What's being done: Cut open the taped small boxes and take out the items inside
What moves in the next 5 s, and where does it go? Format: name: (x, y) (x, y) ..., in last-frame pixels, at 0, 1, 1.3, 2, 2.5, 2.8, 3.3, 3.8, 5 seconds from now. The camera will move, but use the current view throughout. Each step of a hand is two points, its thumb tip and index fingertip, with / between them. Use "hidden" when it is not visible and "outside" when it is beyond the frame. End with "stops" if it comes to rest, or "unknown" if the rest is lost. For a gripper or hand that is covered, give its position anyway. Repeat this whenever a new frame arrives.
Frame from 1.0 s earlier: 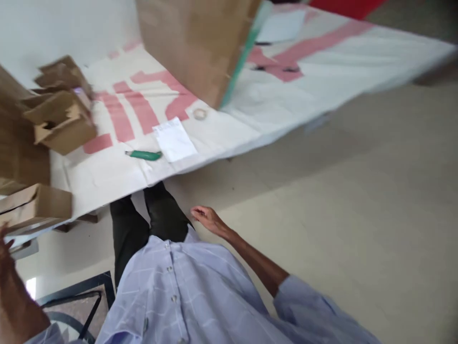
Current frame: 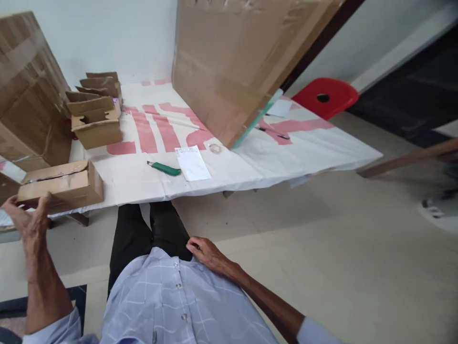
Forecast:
small taped cardboard box: (62, 187) (103, 181) (106, 183) (123, 185) (112, 191) (115, 187) stops
small white sticker: hidden hidden hidden (97, 202) (97, 202) (117, 185) hidden hidden hidden
left hand: (47, 197)/(17, 197) (89, 200)/(71, 197) (92, 205)/(72, 200) (114, 218)/(90, 196) (125, 207)/(99, 191) (131, 203)/(104, 190) (132, 203)/(105, 190) (131, 202)/(106, 190) (128, 198)/(107, 189)
right hand: (187, 246)/(190, 252) (169, 176)/(169, 173) (134, 164)/(131, 162) (132, 171)/(131, 169) (102, 194)/(99, 193) (110, 187)/(112, 189) (111, 188)/(112, 191) (112, 188)/(112, 190) (114, 190)/(115, 193)

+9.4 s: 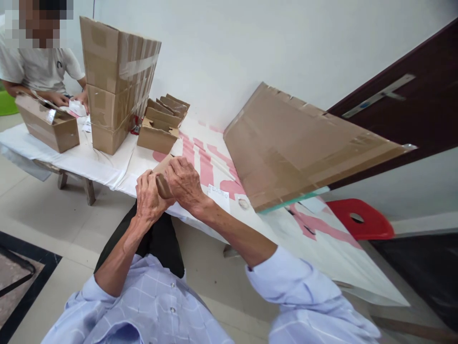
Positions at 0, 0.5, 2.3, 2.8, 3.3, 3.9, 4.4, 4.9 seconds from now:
small taped cardboard box: (165, 177) (165, 176) hidden hidden (152, 172) (165, 170) (167, 173) (167, 176)
green utility knife: hidden hidden (200, 191) (200, 191) (200, 191) (199, 191) (199, 191) (212, 175)
right hand: (169, 172)/(163, 171) (167, 171)/(163, 173) (222, 184)/(221, 186) (221, 187)/(220, 188) (227, 188)/(222, 188) (189, 175)/(190, 174) (196, 190)/(198, 188) (215, 181)/(210, 183)

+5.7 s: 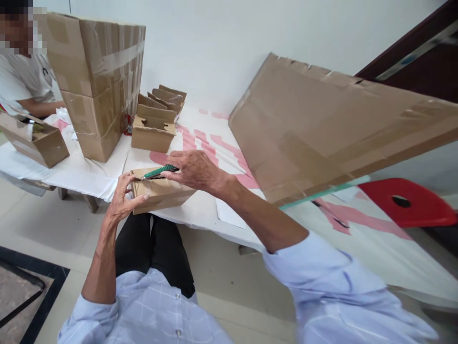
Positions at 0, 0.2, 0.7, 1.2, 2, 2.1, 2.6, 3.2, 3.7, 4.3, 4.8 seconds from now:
green utility knife: (160, 172) (166, 171) (238, 152) (210, 201) stops
left hand: (147, 196)/(140, 179) (145, 194)/(138, 177) (147, 195)/(139, 171) (151, 197)/(140, 167) (153, 201)/(144, 172) (153, 201)/(145, 171) (154, 200)/(145, 167) (143, 202)/(142, 170) (151, 205)/(139, 166) (151, 195)/(145, 172) (141, 184)/(143, 171)
right hand: (163, 170)/(168, 170) (170, 170)/(177, 170) (235, 156)/(231, 160) (206, 177)/(199, 174) (153, 161)/(163, 169) (153, 161)/(164, 168) (156, 174)/(159, 178) (173, 204)/(171, 211) (174, 186)/(172, 181) (177, 184)/(169, 182) (206, 177)/(190, 176)

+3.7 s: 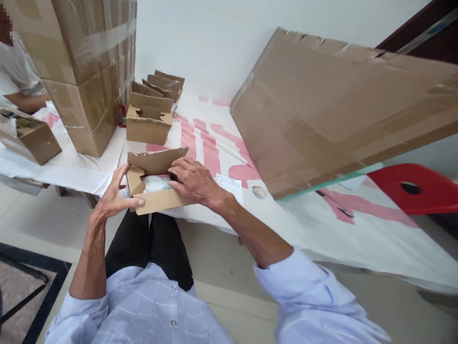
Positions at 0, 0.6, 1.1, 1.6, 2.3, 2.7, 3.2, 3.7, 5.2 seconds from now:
small taped cardboard box: (157, 183) (161, 183) (164, 180) (144, 175) (141, 175) (145, 175) (138, 176) stops
left hand: (144, 202)/(131, 161) (144, 192)/(138, 167) (135, 180)/(136, 167) (117, 168)/(121, 158) (115, 165)/(117, 156) (146, 176)/(144, 175) (168, 190)/(164, 194) (173, 201)/(162, 192) (153, 171)/(160, 147)
right hand: (170, 181)/(167, 176) (172, 178)/(164, 177) (202, 170)/(185, 169) (196, 181)/(175, 168) (188, 174)/(171, 170) (185, 168)/(169, 168) (181, 175)/(166, 176) (183, 177)/(167, 170) (164, 172)/(167, 146)

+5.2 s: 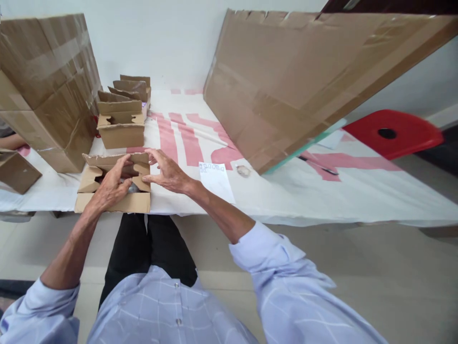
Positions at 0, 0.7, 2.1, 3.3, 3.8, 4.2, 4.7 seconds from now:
small taped cardboard box: (116, 185) (128, 193) (121, 191) (119, 191) (117, 192) (120, 191) (121, 190)
left hand: (130, 180)/(133, 155) (127, 192)/(136, 184) (103, 201)/(103, 197) (93, 192)/(85, 175) (74, 192)/(81, 173) (84, 192)/(85, 184) (92, 180)/(87, 183)
right hand: (142, 179)/(140, 153) (145, 173)/(143, 157) (130, 188)/(123, 175) (129, 188)/(123, 174) (117, 196)/(113, 178) (104, 195)/(98, 181) (106, 191)/(101, 181)

